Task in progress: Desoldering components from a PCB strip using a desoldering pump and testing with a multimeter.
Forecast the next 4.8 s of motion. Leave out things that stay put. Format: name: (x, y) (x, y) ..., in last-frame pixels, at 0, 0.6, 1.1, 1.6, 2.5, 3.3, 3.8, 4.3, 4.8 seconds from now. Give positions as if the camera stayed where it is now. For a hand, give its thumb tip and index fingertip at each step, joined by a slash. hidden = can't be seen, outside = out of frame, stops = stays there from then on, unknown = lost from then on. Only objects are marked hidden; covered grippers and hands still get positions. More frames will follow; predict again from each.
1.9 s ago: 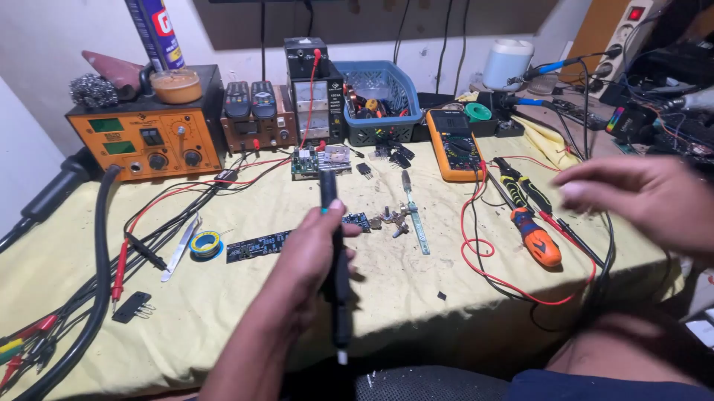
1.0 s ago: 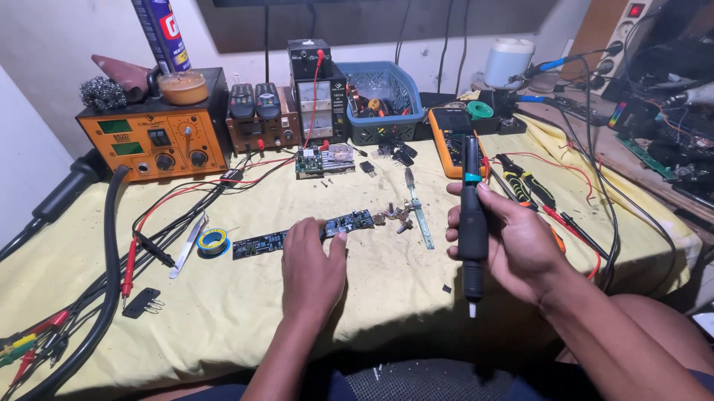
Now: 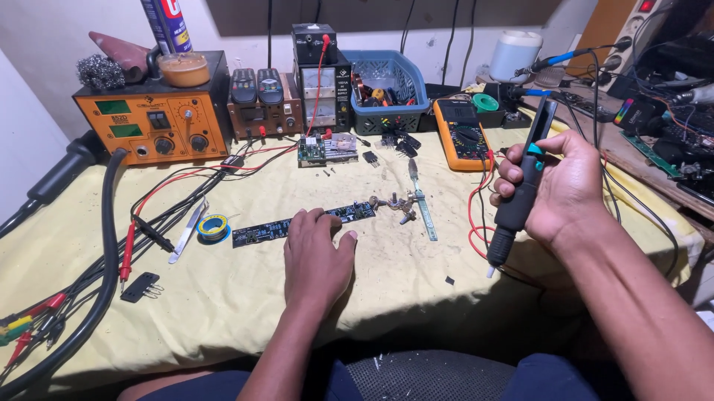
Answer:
black desoldering pump: (521, 187) (503, 180) (490, 196) (484, 189) (489, 186) (459, 185) (434, 146) (424, 175) (432, 177)
long blue PCB strip: (303, 224) (302, 225) (298, 226) (297, 226) (296, 227) (295, 228) (287, 228) (287, 229) (303, 225)
left hand: (351, 233)/(340, 225) (349, 235)/(339, 226) (348, 238)/(338, 223) (347, 237)/(337, 224) (348, 238)/(338, 225) (348, 240)/(339, 225) (347, 239)/(339, 227) (333, 237)/(331, 216) (309, 234)/(302, 215)
right hand: (540, 142)/(521, 156) (512, 130)/(494, 144) (522, 115)/(478, 171) (488, 140)/(469, 155) (505, 117)/(480, 154) (446, 166)/(446, 155) (422, 143)/(425, 129) (425, 179)/(435, 154) (386, 214)/(378, 191)

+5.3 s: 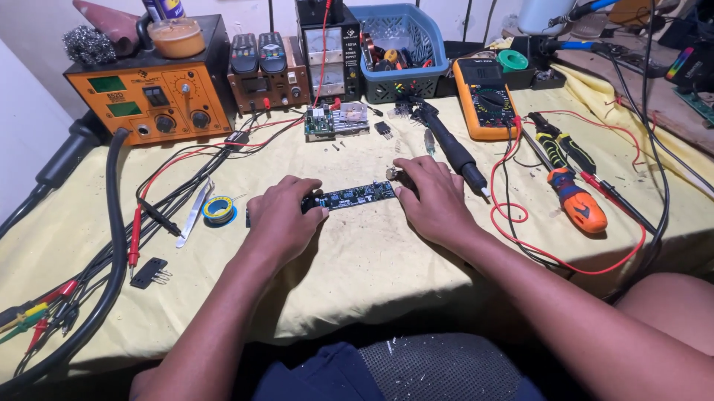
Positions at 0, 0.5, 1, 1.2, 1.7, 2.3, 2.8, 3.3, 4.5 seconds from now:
left hand: (321, 209)/(317, 185) (307, 212)/(300, 197) (301, 216)/(300, 194) (302, 218)/(297, 191) (300, 219)/(294, 188) (296, 218)/(292, 187) (285, 218)/(286, 183) (282, 215)/(288, 186) (289, 219)/(290, 192)

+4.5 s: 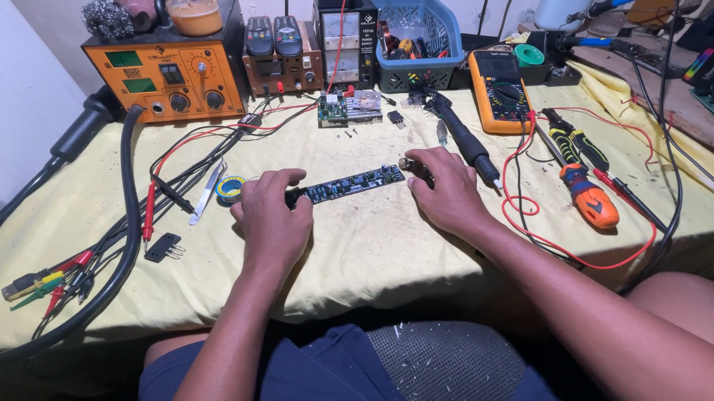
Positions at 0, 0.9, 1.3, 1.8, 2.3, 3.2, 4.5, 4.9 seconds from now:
long blue PCB strip: (328, 190) (327, 175) (328, 176) stops
left hand: (301, 203)/(303, 176) (317, 165)/(319, 176) (311, 170)/(317, 167) (311, 173)/(318, 167) (312, 172)/(319, 168) (300, 198)/(285, 169) (281, 218)/(255, 166) (270, 220)/(260, 167)

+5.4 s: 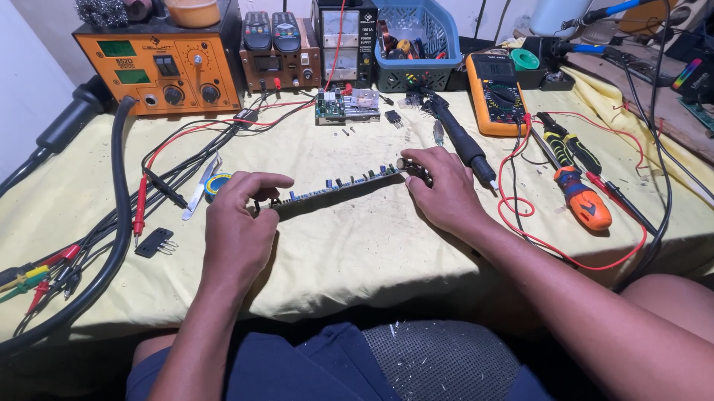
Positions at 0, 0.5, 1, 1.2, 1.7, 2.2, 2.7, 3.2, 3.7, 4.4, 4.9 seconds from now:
small metal potentiometer: hidden hidden (432, 178) (427, 179) (441, 173) (421, 186) (398, 194) (390, 201) stops
left hand: (264, 218)/(293, 183) (280, 220)/(303, 192) (281, 211)/(299, 191) (280, 212)/(298, 191) (281, 208)/(296, 190) (286, 205)/(299, 187) (393, 200)/(396, 184) (384, 206)/(391, 194) (385, 205)/(392, 193) (384, 202)/(389, 188) (388, 200)/(389, 190)
right hand: (409, 180)/(404, 154) (429, 181)/(414, 140) (441, 174)/(434, 159) (427, 185)/(430, 173) (442, 173)/(440, 163) (424, 186)/(422, 174) (399, 201)/(398, 197) (395, 197)/(389, 196) (394, 196)/(389, 192) (411, 198)/(398, 187) (536, 151)/(524, 143)

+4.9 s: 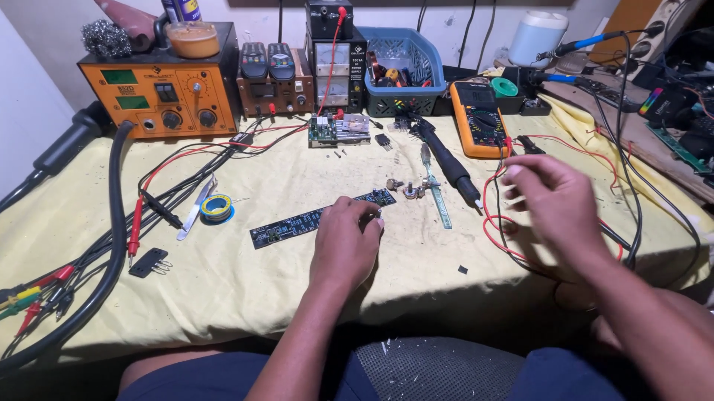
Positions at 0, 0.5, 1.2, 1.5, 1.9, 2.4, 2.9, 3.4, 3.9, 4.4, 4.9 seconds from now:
red multimeter probe: (581, 207) (581, 206) (519, 155) (445, 223) (428, 232) (421, 224) (428, 211) (473, 162) (440, 204) (427, 211) (426, 212)
black multimeter probe: (615, 235) (606, 224) (526, 185) (449, 249) (420, 267) (432, 252) (379, 250) (360, 224) (363, 228) stops
left hand: (377, 218)/(378, 208) (376, 221)/(379, 210) (379, 222)/(380, 215) (370, 214)/(375, 203) (403, 258)/(418, 230) (403, 253)/(402, 235) (397, 239)/(390, 227) (380, 224)/(376, 223) (380, 230)/(376, 222) stops
right hand: (513, 171)/(503, 164) (585, 220)/(590, 213) (511, 173)/(505, 166) (435, 232)/(432, 230) (414, 239)/(410, 238) (409, 235)/(397, 229) (424, 219)/(410, 207) (459, 205)/(436, 157) (422, 195)/(410, 194) (403, 210)/(396, 204) (398, 211)/(392, 206)

